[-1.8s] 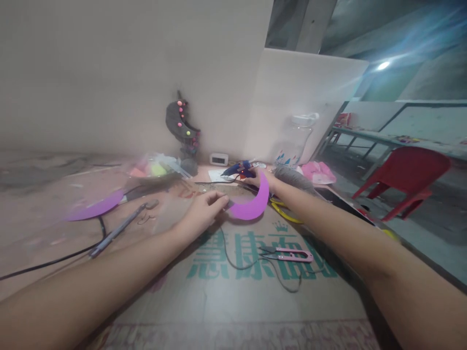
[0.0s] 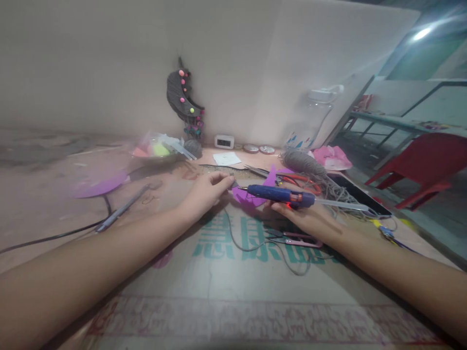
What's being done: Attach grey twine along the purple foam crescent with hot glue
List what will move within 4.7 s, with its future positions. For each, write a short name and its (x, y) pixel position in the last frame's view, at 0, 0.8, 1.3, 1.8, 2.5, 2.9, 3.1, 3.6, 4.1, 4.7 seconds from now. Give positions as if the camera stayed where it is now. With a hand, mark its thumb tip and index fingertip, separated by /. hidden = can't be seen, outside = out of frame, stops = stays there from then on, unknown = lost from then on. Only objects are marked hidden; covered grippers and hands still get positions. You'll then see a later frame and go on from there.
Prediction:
purple foam crescent: (266, 187) (261, 172) (260, 170) (261, 171) (261, 171) (261, 171) (262, 172) (262, 171) (261, 172) (266, 178)
blue hot glue gun: (279, 195) (280, 193) (281, 193) (279, 193) (279, 193) (279, 193) (280, 192) (281, 191) (281, 190) (301, 160)
right hand: (269, 204)/(270, 202) (272, 201)/(274, 195) (272, 199)/(276, 196) (270, 200)/(275, 197) (269, 200)/(277, 197) (270, 201)/(278, 198) (270, 199)/(279, 197) (271, 197)/(280, 198) (272, 196)/(280, 194) (297, 166)/(287, 181)

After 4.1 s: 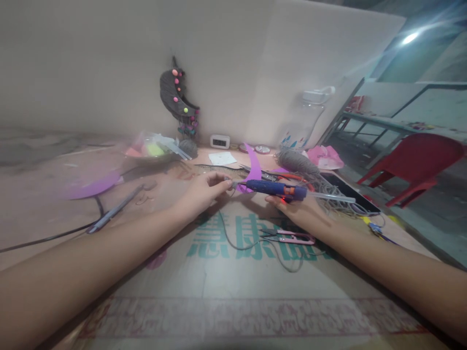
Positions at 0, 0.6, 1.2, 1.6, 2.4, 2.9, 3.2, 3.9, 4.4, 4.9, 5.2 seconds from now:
purple foam crescent: (255, 171) (260, 177) (267, 180) (266, 176) (246, 152) (265, 168) (262, 193) (265, 200) (268, 206) (285, 216) (293, 218)
blue hot glue gun: (274, 189) (293, 159) (251, 151) (239, 148) stops
grey twine strand: (241, 249) (241, 249) (241, 249) (241, 249) (239, 246) (271, 247) (248, 188) (250, 193) (250, 197) (259, 199) (263, 201)
left hand: (236, 182)/(231, 185) (235, 183)/(231, 185) (239, 187)/(237, 188) (236, 184)/(234, 184) (229, 173)/(226, 173) (237, 188)/(234, 188) (241, 192)/(238, 192) (241, 197)/(240, 198) (244, 203)/(244, 204) (246, 211)/(246, 212) (245, 212)/(247, 212)
right hand: (266, 195)/(274, 193) (290, 165)/(281, 180) unknown

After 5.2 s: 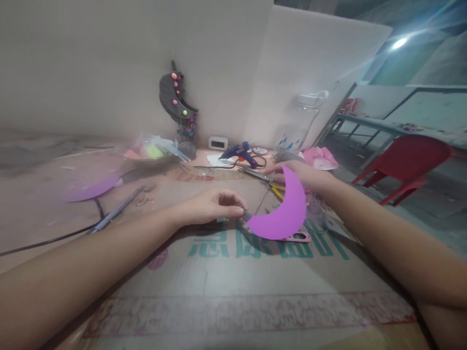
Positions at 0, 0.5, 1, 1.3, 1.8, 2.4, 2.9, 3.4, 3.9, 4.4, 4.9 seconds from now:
purple foam crescent: (290, 217) (277, 192) (274, 199) (276, 206) (279, 206) (276, 199) (275, 196) (264, 167) (264, 165) (260, 167) (267, 162)
grey twine strand: (261, 201) (244, 196) (238, 193) (239, 194) (242, 195) (242, 193) (241, 192) (235, 182) (234, 179) (233, 186) (234, 178)
left hand: (245, 212)/(246, 212) (242, 192)/(239, 196) (239, 187)/(241, 185) (239, 188)/(239, 184) (241, 198)/(248, 189) (243, 193)/(248, 188) (241, 191)/(244, 187) (231, 182)/(237, 176) (227, 175)/(230, 180) (238, 189)/(237, 192) (232, 181)/(231, 185)
right hand: (269, 178)/(263, 175) (247, 184)/(240, 186) (248, 188)/(241, 182) (245, 195)/(244, 197) (244, 194)/(246, 195) (244, 192)/(246, 193) (246, 193)/(244, 185) (252, 180)/(253, 197) (255, 177)/(259, 195) (251, 183)/(256, 198) (255, 179)/(259, 194)

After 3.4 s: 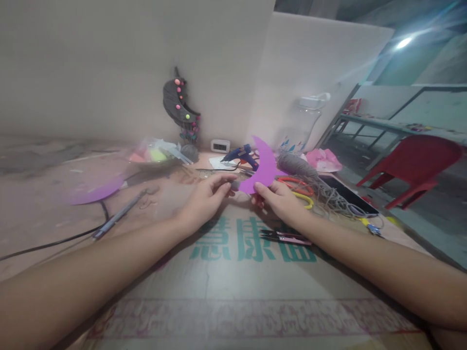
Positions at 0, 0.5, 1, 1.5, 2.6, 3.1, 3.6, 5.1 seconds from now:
purple foam crescent: (266, 170) (266, 168) (261, 170) (269, 165) (275, 197) (286, 222) (291, 223) (291, 232)
grey twine strand: (236, 185) (235, 182) (235, 189) (236, 181) (243, 194) (244, 202) (242, 202) (244, 206)
pink thread snips: (287, 237) (287, 237) (287, 237) (287, 237) (266, 221) (290, 160) (260, 199) (258, 204)
left hand: (233, 185)/(238, 179) (228, 177)/(231, 183) (240, 191)/(238, 194) (234, 184)/(233, 188) (240, 193)/(239, 199) (246, 203)/(243, 210) (245, 203)/(240, 211) (246, 208)/(240, 215)
right hand: (254, 183)/(255, 200) (257, 180)/(261, 197) (253, 186)/(258, 200) (256, 181)/(260, 196) (269, 227)/(263, 230) (297, 158)/(281, 151) (260, 203)/(251, 196) (257, 208)/(247, 202)

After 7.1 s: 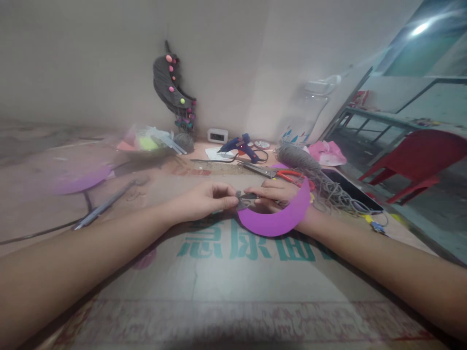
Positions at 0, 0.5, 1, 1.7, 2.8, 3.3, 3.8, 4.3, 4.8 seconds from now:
pink thread snips: (257, 197) (258, 195) (257, 198) (258, 194) (257, 197) (262, 189) (259, 196) (258, 197) (261, 191)

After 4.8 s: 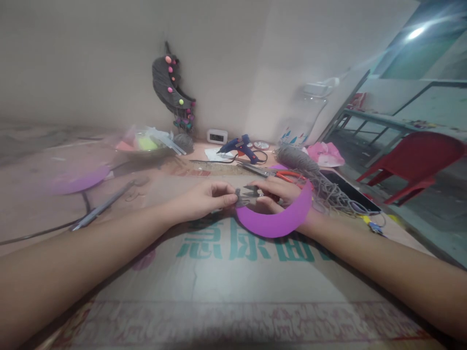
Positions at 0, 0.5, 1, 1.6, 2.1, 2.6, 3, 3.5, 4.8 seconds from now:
purple foam crescent: (285, 223) (284, 221) (286, 224) (286, 224) (287, 225) (287, 226) (286, 226) (254, 252) (255, 253)
grey twine strand: (239, 198) (239, 199) (239, 198) (239, 199) (239, 199) (239, 199) (239, 199) (244, 207) (245, 207)
pink thread snips: (260, 192) (263, 187) (261, 192) (259, 196) (258, 198) (259, 199) (257, 197) (259, 193) (267, 182)
left hand: (240, 199)/(232, 206) (241, 199)/(233, 207) (241, 199)/(234, 207) (241, 199)/(234, 207) (240, 199)/(234, 206) (240, 199)/(233, 206) (240, 199)/(234, 205) (236, 188)/(239, 189) (247, 212)/(244, 196)
right hand: (257, 198)/(248, 189) (258, 194)/(252, 183) (258, 196)/(250, 190) (256, 202)/(248, 192) (255, 205)/(247, 198) (255, 205)/(249, 198) (256, 203)/(248, 197) (253, 200)/(248, 188) (261, 186)/(255, 179)

